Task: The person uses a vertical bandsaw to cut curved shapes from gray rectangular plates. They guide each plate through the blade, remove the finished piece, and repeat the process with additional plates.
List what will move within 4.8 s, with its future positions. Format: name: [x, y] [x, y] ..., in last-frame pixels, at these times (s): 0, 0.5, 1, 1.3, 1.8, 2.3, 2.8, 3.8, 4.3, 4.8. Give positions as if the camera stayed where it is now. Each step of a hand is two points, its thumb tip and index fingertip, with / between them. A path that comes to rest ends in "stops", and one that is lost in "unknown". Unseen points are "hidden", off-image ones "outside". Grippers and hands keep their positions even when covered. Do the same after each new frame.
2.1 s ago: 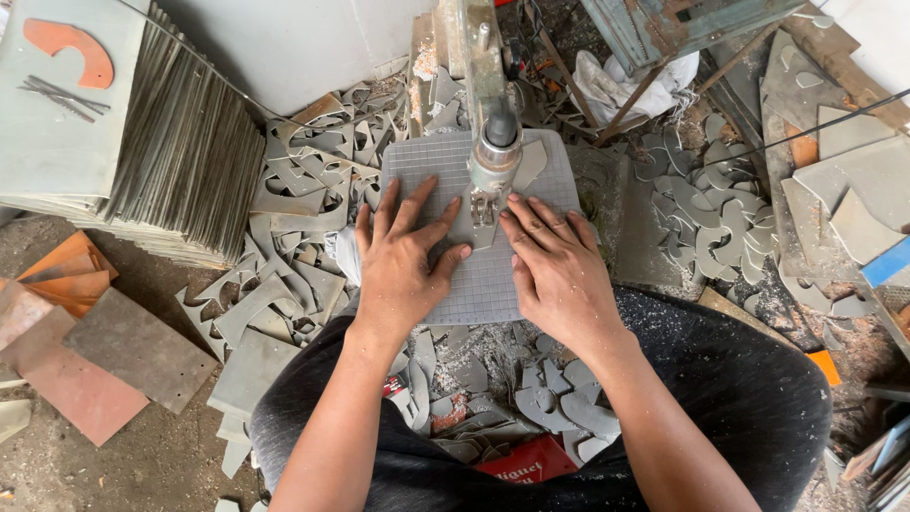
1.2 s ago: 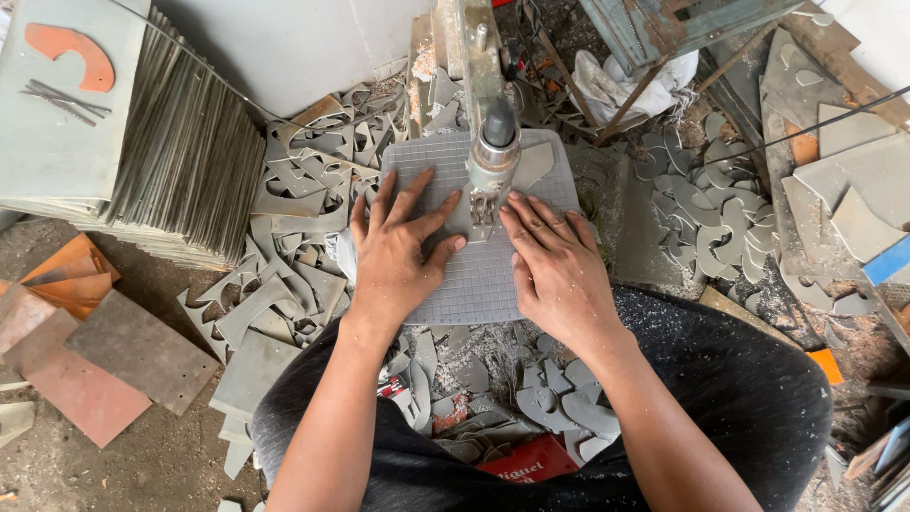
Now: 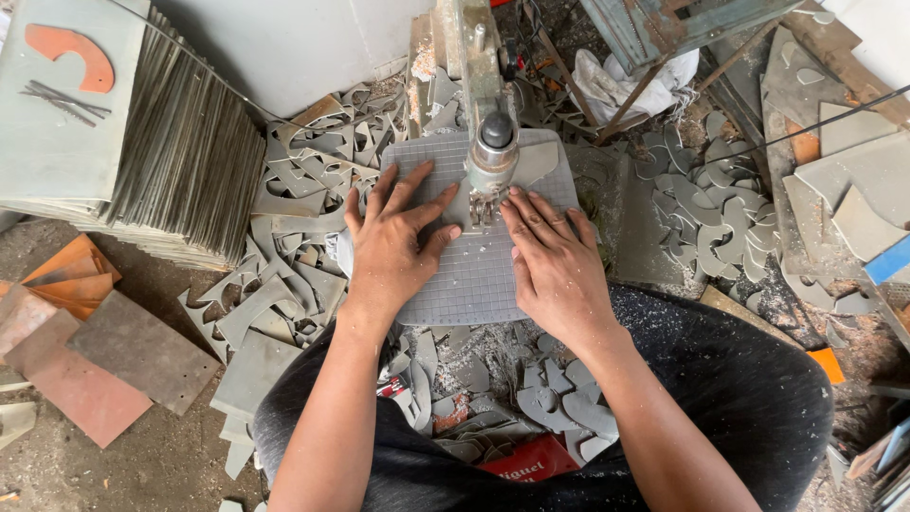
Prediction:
gray curved plate piece: [510, 179] [508, 176] [504, 173] [503, 170] [618, 138] hidden hidden hidden hidden hidden
gray plate piece with round notch: hidden hidden hidden hidden hidden hidden hidden [508, 285] [687, 250] hidden
left hand: [458, 238]/[458, 193] [458, 235]/[458, 189] [458, 232]/[457, 188] [456, 230]/[455, 188] [425, 220]/[415, 173] [446, 353]/[434, 347] [546, 414]/[527, 403] [459, 273]/[448, 284] [455, 283]/[449, 290] [524, 402]/[524, 384]
right hand: [525, 252]/[509, 203] [524, 251]/[508, 201] [526, 247]/[508, 199] [526, 244]/[510, 196] [620, 197]/[636, 161] [564, 242]/[592, 196] [562, 245]/[591, 198] [544, 289]/[551, 243] [758, 225]/[770, 214] [552, 259]/[572, 217]

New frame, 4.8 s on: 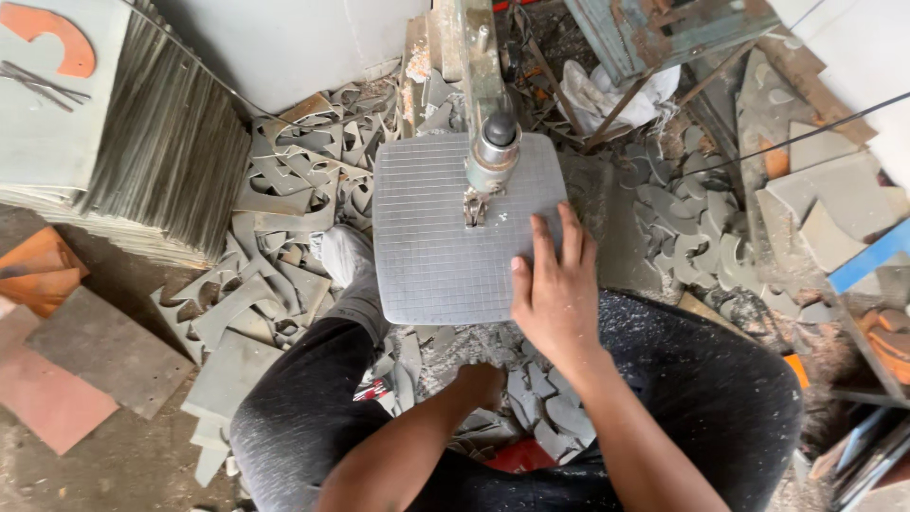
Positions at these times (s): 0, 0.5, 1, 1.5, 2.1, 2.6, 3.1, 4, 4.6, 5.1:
gray plate piece with pointed edge: hidden hidden hidden [550, 398] [499, 281] [535, 324] [489, 283] [482, 261] stops
left hand: [488, 402]/[489, 384] [513, 392]/[496, 381] [501, 385]/[488, 378] [504, 393]/[498, 400] [455, 276]/[437, 241] [546, 415]/[525, 306] [458, 277]/[465, 257] [456, 279]/[442, 247] stops
right hand: [517, 260]/[538, 219] [515, 260]/[532, 216] [513, 263]/[530, 219] [540, 274]/[539, 239] [547, 270]/[545, 256] [513, 356]/[515, 277] [505, 312]/[508, 264] [505, 296]/[498, 259] [504, 291]/[498, 257] [508, 288]/[499, 254]

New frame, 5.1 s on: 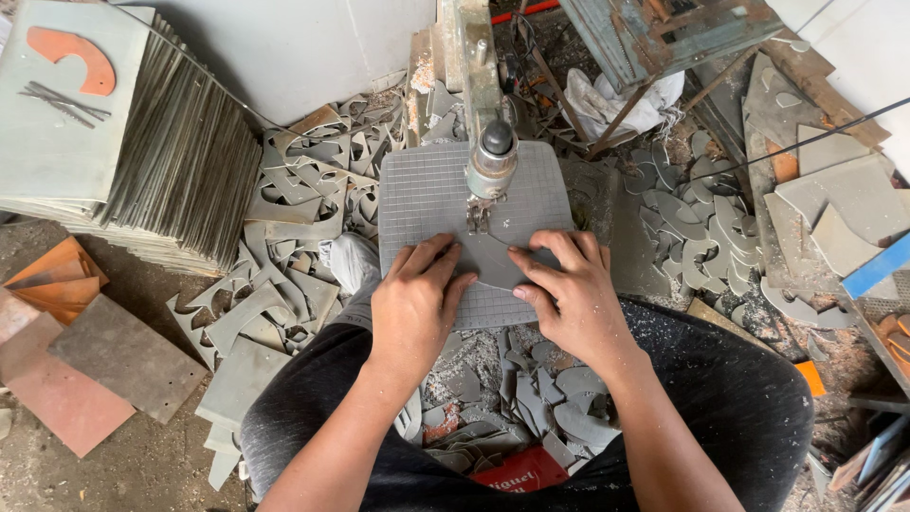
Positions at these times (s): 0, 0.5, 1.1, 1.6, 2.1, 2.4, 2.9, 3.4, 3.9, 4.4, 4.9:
left hand: [468, 278]/[454, 250] [466, 276]/[453, 244] [464, 271]/[453, 239] [476, 273]/[451, 235] [485, 273]/[452, 234] [485, 273]/[453, 231] [483, 271]/[454, 228] [479, 267]/[454, 224] [478, 263]/[453, 219] [471, 262]/[451, 214] [487, 259]/[453, 199]
right hand: [519, 293]/[510, 259] [515, 291]/[508, 256] [512, 289]/[507, 255] [508, 287]/[506, 253] [508, 285]/[506, 250] [508, 284]/[506, 249] [506, 282]/[506, 247] [501, 280]/[515, 240] [498, 278]/[513, 240] [493, 277]/[510, 240] [510, 288]/[522, 247]

